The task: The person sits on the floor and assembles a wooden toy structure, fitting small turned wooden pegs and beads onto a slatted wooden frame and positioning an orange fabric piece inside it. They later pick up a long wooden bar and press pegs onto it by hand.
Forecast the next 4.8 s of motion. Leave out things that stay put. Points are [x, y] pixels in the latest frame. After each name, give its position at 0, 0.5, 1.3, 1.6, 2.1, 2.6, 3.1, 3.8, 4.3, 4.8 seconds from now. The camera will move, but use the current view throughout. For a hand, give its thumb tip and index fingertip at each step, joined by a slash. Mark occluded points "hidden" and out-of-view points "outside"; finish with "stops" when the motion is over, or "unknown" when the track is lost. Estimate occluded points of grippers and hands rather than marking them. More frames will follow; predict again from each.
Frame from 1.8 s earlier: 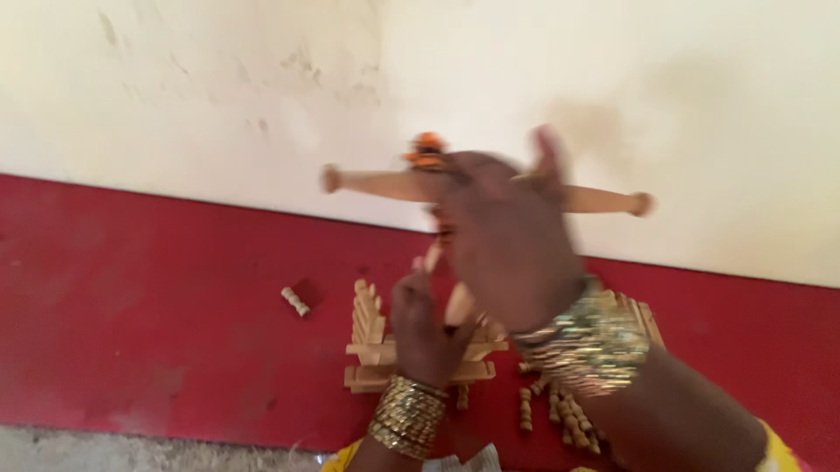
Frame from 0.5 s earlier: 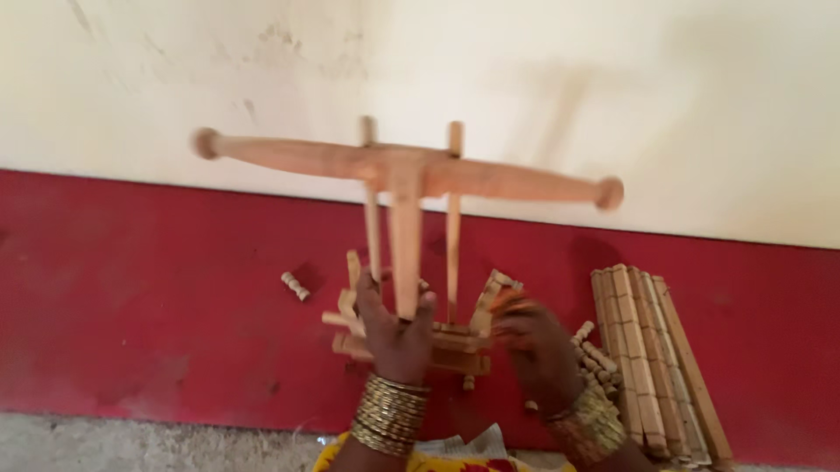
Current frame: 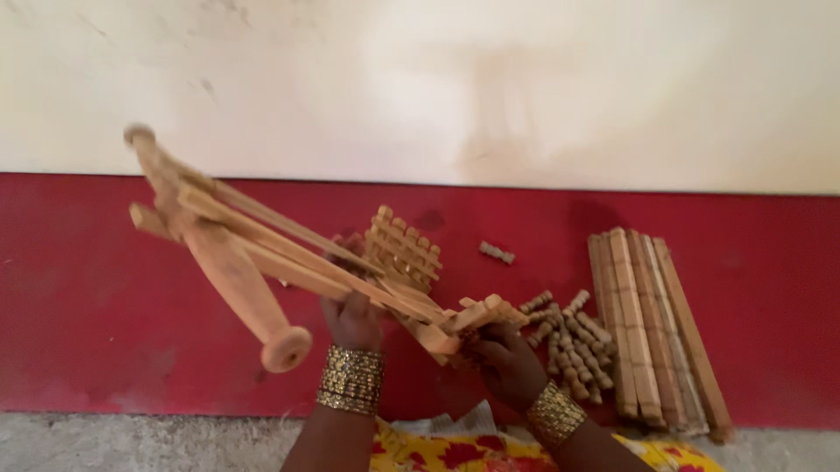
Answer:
wooden toy cart: [400, 295] [389, 301] [369, 296] [370, 298] [370, 298] [367, 297] [378, 295] [370, 296] [370, 294] [378, 296]
orange patterned cloth: [467, 349] [445, 355] [471, 308] [421, 344] [445, 336] [450, 359] [435, 349] [466, 327] [481, 331] [444, 351]
left hand: [363, 275]/[344, 249] [372, 289]/[281, 285] [324, 273]/[248, 309] [325, 276]/[252, 306] [323, 278]/[258, 312] [327, 276]/[254, 299] [344, 275]/[269, 300] [318, 275]/[249, 307] [324, 273]/[259, 301] [334, 269]/[266, 295]
right hand: [473, 353]/[466, 338] [455, 376]/[454, 365] [471, 333]/[471, 313] [438, 372]/[434, 368] [452, 357]/[442, 325] [460, 369]/[445, 334] [441, 369]/[427, 333] [482, 351]/[462, 326] [486, 349]/[481, 322] [448, 364]/[443, 331]

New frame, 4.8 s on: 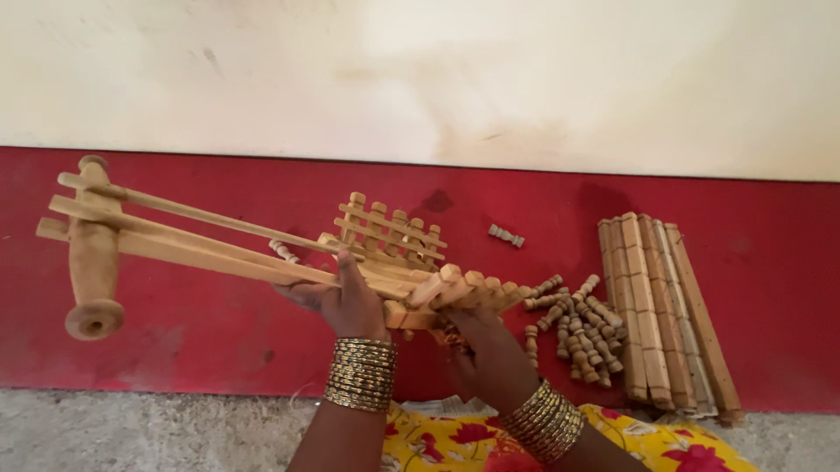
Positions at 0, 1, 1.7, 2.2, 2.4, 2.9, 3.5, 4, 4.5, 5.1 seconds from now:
wooden toy cart: [385, 278] [464, 304] [446, 278] [277, 225] [229, 251] [299, 270] [354, 267] [309, 278] [301, 272] [301, 272]
orange patterned cloth: [450, 333] [508, 297] [498, 318] [528, 275] [509, 287] [506, 299] [511, 305] [507, 313] [535, 348] [499, 366]
left hand: [341, 250]/[272, 275] [378, 275]/[394, 274] [354, 271]/[369, 265] [215, 302]/[237, 282] [187, 326]/[206, 301] [238, 335]/[246, 326] [269, 319]/[285, 307] [257, 344]/[268, 329] [350, 335]/[340, 319] [424, 262]/[403, 238]
right hand: [455, 346]/[450, 313] [507, 304]/[515, 280] [513, 326]/[502, 318] [546, 284]/[540, 270] [525, 301]/[516, 287] [522, 314]/[512, 298] [527, 314]/[516, 298] [521, 321]/[511, 305] [551, 365]/[537, 345] [514, 384]/[499, 365]

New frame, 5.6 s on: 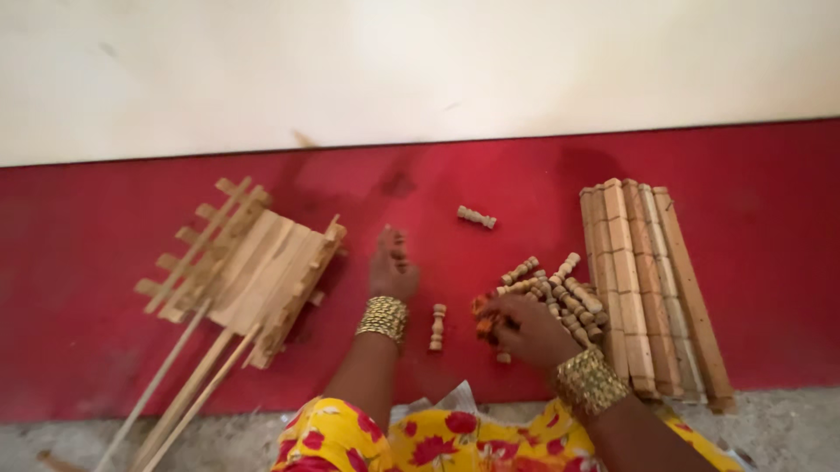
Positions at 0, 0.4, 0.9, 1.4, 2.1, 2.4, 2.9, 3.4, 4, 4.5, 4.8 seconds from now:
orange patterned cloth: [487, 319] [473, 260] [448, 308] [461, 311] [477, 314] [487, 306] [490, 315] [475, 357] [470, 320] [575, 286] [564, 281]
small turned wooden peg: [398, 241] [415, 281] [440, 339] [439, 331] [455, 322] [406, 287] [333, 236] [290, 271] [262, 296] stops
small turned wooden peg: [399, 260] [407, 276] [419, 298] [433, 324] [447, 320] [399, 291] [325, 245] [303, 271] [278, 300] stops
long grooved wooden bar: [597, 282] [597, 282] [597, 282] [597, 282] [597, 282] [597, 282] [597, 282] [597, 282] [597, 282] [588, 267] [581, 266]
left hand: [409, 260]/[391, 227] [452, 262]/[475, 254] [438, 283]/[442, 274] [424, 279]/[423, 267] [423, 270]/[429, 267] [460, 275]/[477, 277] [370, 222]/[344, 210] [323, 265]/[298, 239] [424, 291]/[426, 269] [563, 297]/[585, 317] [555, 286]/[583, 311]
right hand: [497, 325]/[485, 306] [462, 298]/[459, 263] [447, 337]/[440, 309] [463, 302]/[462, 284] [472, 322]/[471, 310] [477, 317]/[480, 298] [478, 323]/[481, 308] [469, 371]/[467, 348] [471, 323]/[476, 317] [571, 292]/[587, 279] [553, 297]/[578, 294]

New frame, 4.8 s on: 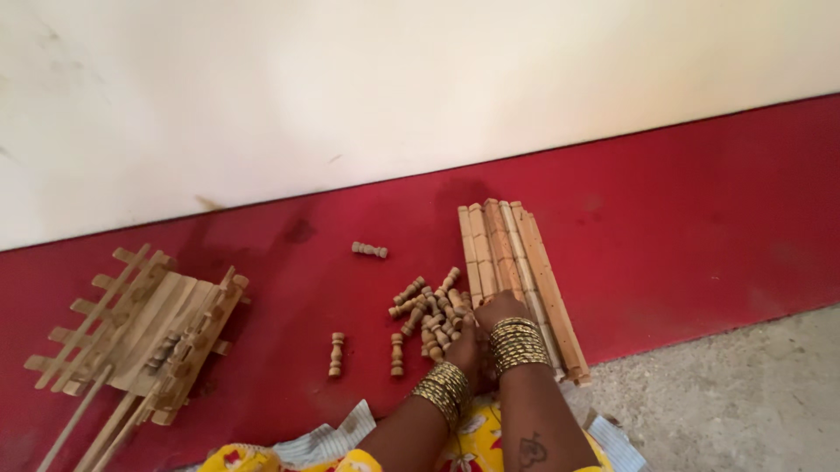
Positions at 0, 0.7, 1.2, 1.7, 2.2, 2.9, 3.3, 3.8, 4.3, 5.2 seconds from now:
orange patterned cloth: [480, 297] [449, 288] [423, 281] [344, 294] [318, 328] [335, 323] [330, 321] [368, 335] [412, 285] [457, 296]
long grooved wooden bar: [474, 278] [466, 280] [428, 272] [331, 292] [283, 319] [297, 316] [284, 307] [313, 296] [402, 301] [433, 334]
left hand: [469, 302]/[502, 322] [493, 317]/[500, 308] [413, 279]/[426, 271] [332, 309]/[366, 302] [323, 303]/[355, 282] [300, 289]/[356, 271] [306, 296]/[360, 277] [357, 310]/[377, 292] [417, 334]/[433, 322] [444, 394]/[454, 381]
right hand: [473, 313]/[497, 307] [467, 303]/[480, 298] [433, 280]/[424, 267] [347, 294]/[336, 273] [320, 365]/[311, 325] [337, 371]/[324, 317] [344, 349]/[334, 298] [385, 382]/[373, 337] [422, 284]/[410, 276] [471, 279]/[468, 293]

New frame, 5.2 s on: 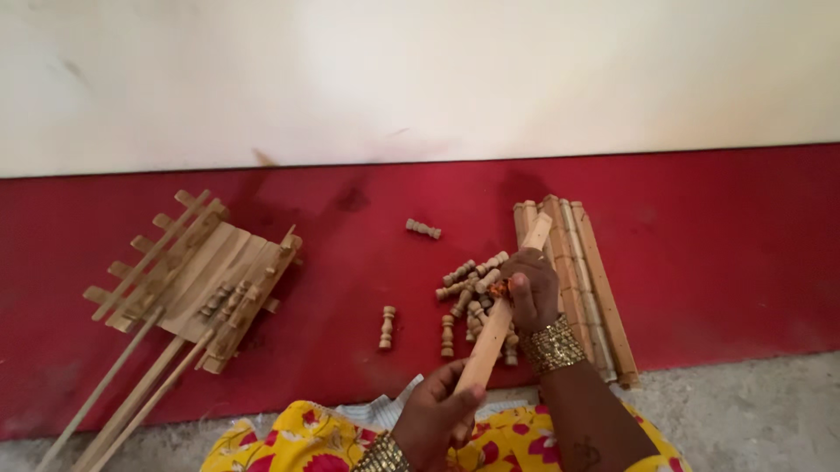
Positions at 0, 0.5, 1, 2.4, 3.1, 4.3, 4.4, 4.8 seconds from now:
orange patterned cloth: [499, 287] [407, 324] [383, 321] [448, 357] hidden hidden hidden hidden
long grooved wooden bar: [500, 321] [428, 285] [388, 283] [447, 299] [443, 299] [460, 324] [449, 328] [418, 328]
left hand: [474, 381]/[480, 369] [427, 337]/[442, 329] [360, 311]/[407, 306] [426, 318]/[459, 311] [426, 313]/[455, 311] [434, 338]/[455, 335] [416, 325]/[445, 335] [405, 315]/[435, 301]
right hand: [519, 272]/[509, 286] [425, 324]/[418, 323] [407, 375]/[383, 354] [460, 302]/[434, 294] [442, 332]/[429, 322] [475, 280]/[470, 280] [494, 277]/[487, 286] [410, 325]/[414, 321]

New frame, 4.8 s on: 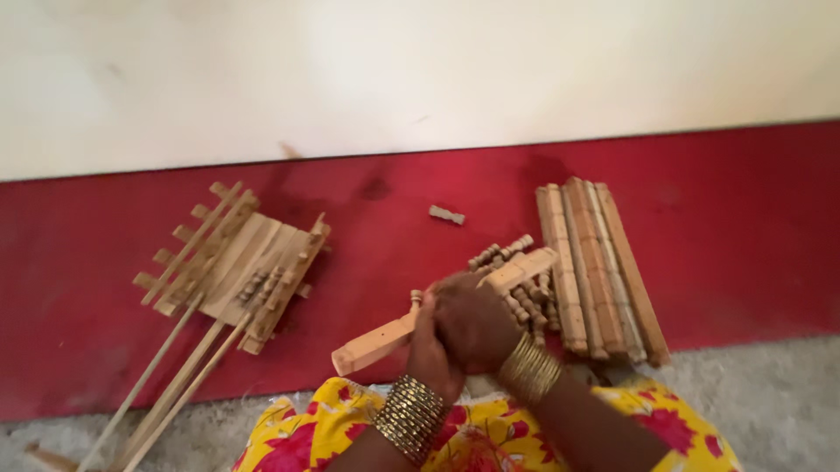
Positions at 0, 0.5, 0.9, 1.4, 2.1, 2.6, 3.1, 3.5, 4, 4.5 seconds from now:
orange patterned cloth: hidden hidden hidden hidden hidden [479, 276] [467, 269] [456, 263] [407, 345] [452, 274]
long grooved wooden bar: [444, 312] [455, 305] [463, 300] [455, 299] [405, 280] [383, 263] [404, 274] [463, 313] [410, 276] [467, 304]
left hand: [430, 300]/[460, 286] [433, 294]/[470, 284] [443, 294]/[465, 287] [442, 291]/[464, 285] [380, 280]/[412, 269] [390, 272]/[412, 267] [386, 264]/[406, 262] [446, 286]/[466, 278] [393, 265]/[420, 282] [449, 280]/[473, 283]
right hand: [437, 308]/[440, 305] [527, 243]/[519, 252] [460, 295]/[461, 285] [474, 269]/[472, 269] [532, 234]/[518, 250] [483, 259]/[477, 264] [438, 357]/[412, 322] [451, 281]/[452, 247] [430, 391]/[392, 343] [461, 288]/[444, 264]

